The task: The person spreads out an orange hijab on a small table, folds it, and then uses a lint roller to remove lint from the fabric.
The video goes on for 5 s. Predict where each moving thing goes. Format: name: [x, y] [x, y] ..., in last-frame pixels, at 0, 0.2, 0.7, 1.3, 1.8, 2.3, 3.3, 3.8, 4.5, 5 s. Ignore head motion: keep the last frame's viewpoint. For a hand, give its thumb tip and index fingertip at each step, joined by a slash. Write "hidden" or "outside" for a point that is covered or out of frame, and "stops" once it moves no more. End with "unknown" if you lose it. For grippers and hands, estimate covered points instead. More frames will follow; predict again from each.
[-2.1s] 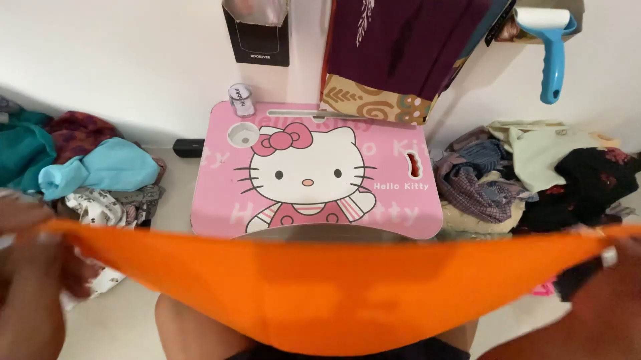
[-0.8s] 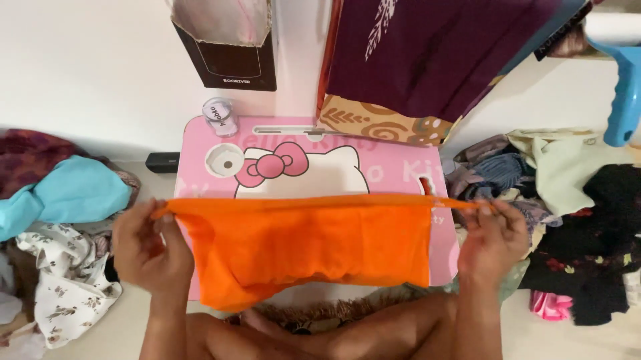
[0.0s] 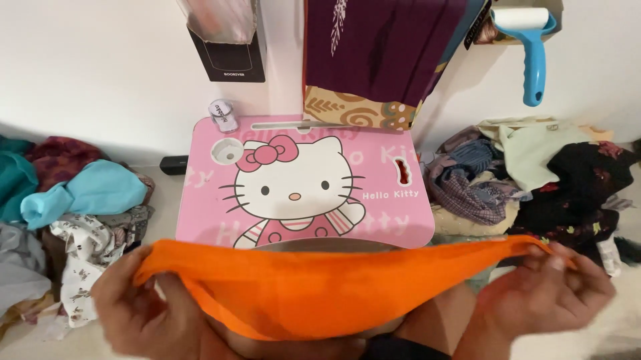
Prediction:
orange hijab: [325, 291] [319, 255] [310, 192] [306, 185] [306, 201] [307, 218] [302, 191] [300, 202] stops
left hand: [170, 267]/[147, 264] [210, 204]/[191, 190] [225, 160]/[213, 140] [214, 137]/[213, 126] [194, 200]/[195, 190] [209, 236]/[213, 221] [208, 170]/[214, 160] [200, 229]/[206, 224] [268, 254]/[277, 234] [353, 265]/[357, 254]
right hand: [560, 255]/[572, 261] [462, 193]/[471, 194] [411, 147]/[414, 145] [406, 121]/[412, 115] [434, 190]/[442, 185] [419, 210]/[419, 208] [384, 148]/[385, 144] [397, 200]/[398, 195] [387, 224]/[393, 205] [410, 241]/[417, 233]

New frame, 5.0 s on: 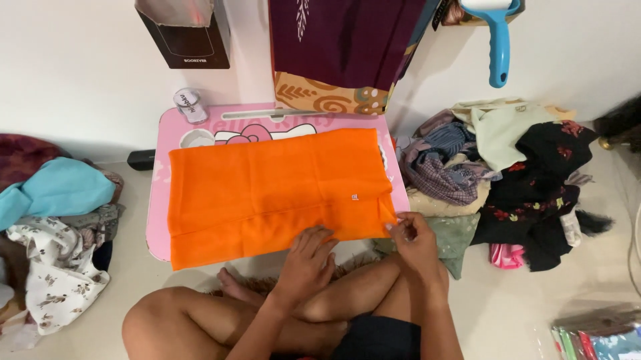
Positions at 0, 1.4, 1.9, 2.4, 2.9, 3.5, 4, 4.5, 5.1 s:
orange hijab: [280, 196] [282, 196] [280, 195] [282, 194] [282, 194] [278, 200] [276, 203] [276, 179] [271, 181]
left hand: [333, 252]/[337, 241] [179, 233]/[183, 223] [172, 222]/[177, 217] [170, 213]/[177, 206] [167, 213]/[172, 201] [171, 254]/[175, 250] [187, 229]/[176, 207] [209, 170]/[195, 152] [185, 235]/[162, 211]
right hand: [390, 225]/[396, 217] [387, 198]/[382, 194] [390, 195]/[385, 191] [391, 187]/[388, 186] [387, 185]/[382, 176] [395, 219]/[389, 218] [377, 202]/[374, 189] [335, 154]/[341, 134] [362, 208]/[364, 189]

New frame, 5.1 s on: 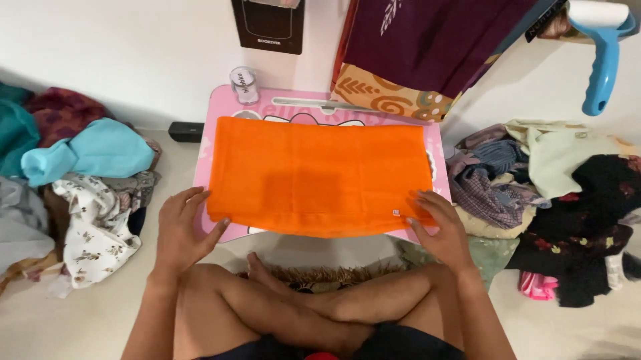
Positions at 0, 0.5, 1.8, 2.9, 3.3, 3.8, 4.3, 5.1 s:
left hand: [228, 221]/[209, 194] [218, 212]/[212, 209] [219, 208]/[210, 205] [212, 208]/[208, 206] [216, 210]/[206, 205] [203, 208]/[203, 198] [205, 209]/[204, 198] [211, 197]/[201, 187]
right hand: [408, 220]/[415, 202] [395, 230]/[401, 218] [217, 179]/[211, 158] [217, 178]/[210, 158] [217, 178]/[211, 158] [218, 178]/[210, 157] [217, 178]/[210, 157] [245, 181]/[237, 161]

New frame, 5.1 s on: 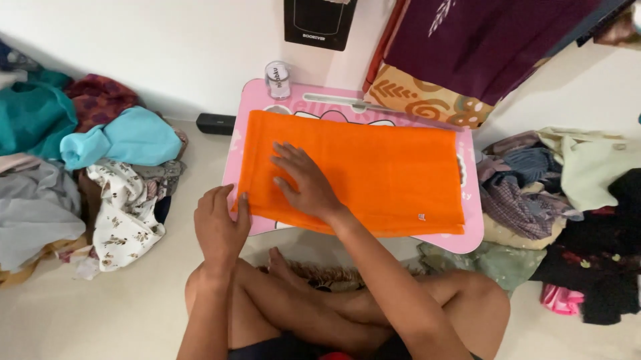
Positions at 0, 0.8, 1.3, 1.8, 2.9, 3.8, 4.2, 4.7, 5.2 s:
orange hijab: [353, 174] [351, 177] [354, 178] [356, 177] [356, 178] [351, 181] [348, 186] [359, 218] [363, 259]
left hand: [242, 194]/[232, 184] [242, 193]/[230, 182] [247, 212]/[250, 202] [246, 200]/[251, 192] [276, 190]/[281, 179] [237, 213]/[245, 205] [250, 238]/[248, 219] [210, 229]/[222, 218] [190, 198]/[197, 186]
right hand: [275, 180]/[269, 159] [446, 226]/[446, 218] [457, 221]/[453, 216] [458, 204]/[451, 196] [478, 184]/[477, 175] [458, 231]/[452, 227] [436, 254]/[445, 234] [511, 242]/[513, 233] [550, 239]/[557, 235]

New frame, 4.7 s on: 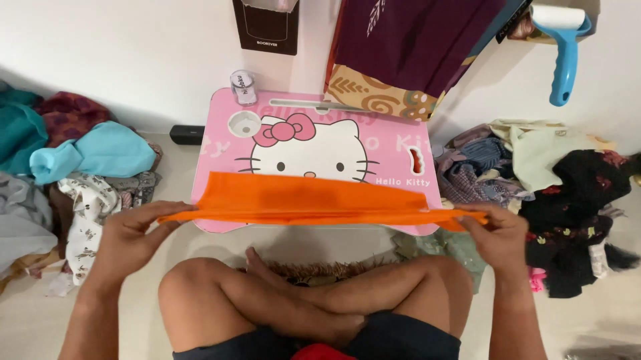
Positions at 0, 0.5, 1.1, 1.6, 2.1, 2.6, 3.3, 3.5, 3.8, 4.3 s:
orange hijab: [319, 201] [322, 235] [322, 215] [325, 228] [314, 262] [323, 187] [319, 174] stops
left hand: [178, 220]/[189, 209] [156, 189]/[162, 179] [152, 181]/[154, 172] [142, 203]/[146, 191] [145, 172]/[146, 169] [231, 130]/[230, 133] [267, 165]/[252, 143] [261, 167]/[244, 148] [273, 164]/[254, 141] [269, 158]/[249, 141]
right hand: [460, 215]/[461, 207] [488, 207]/[494, 202] [491, 197]/[496, 194] [519, 218]/[526, 216] [509, 200]/[520, 201] [411, 134]/[413, 132] [379, 172]/[391, 151] [387, 187]/[400, 168] [377, 172]/[391, 150] [387, 158]/[400, 141]

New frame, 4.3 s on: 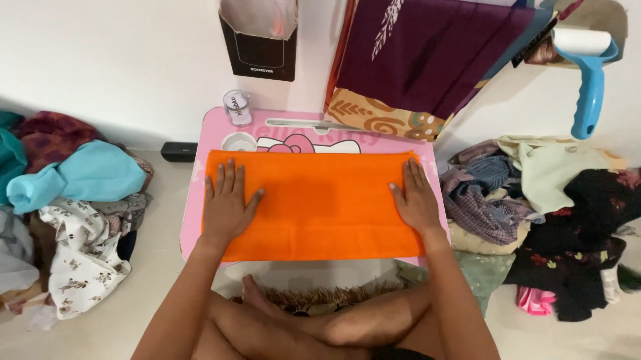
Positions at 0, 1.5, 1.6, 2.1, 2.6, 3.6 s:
left hand: [263, 189]/[242, 168] [252, 217]/[229, 193] stops
right hand: [390, 184]/[404, 165] [419, 222]/[411, 214] [426, 222]/[418, 209] [431, 222]/[428, 213] [421, 214]/[427, 216] [392, 225]/[406, 200]

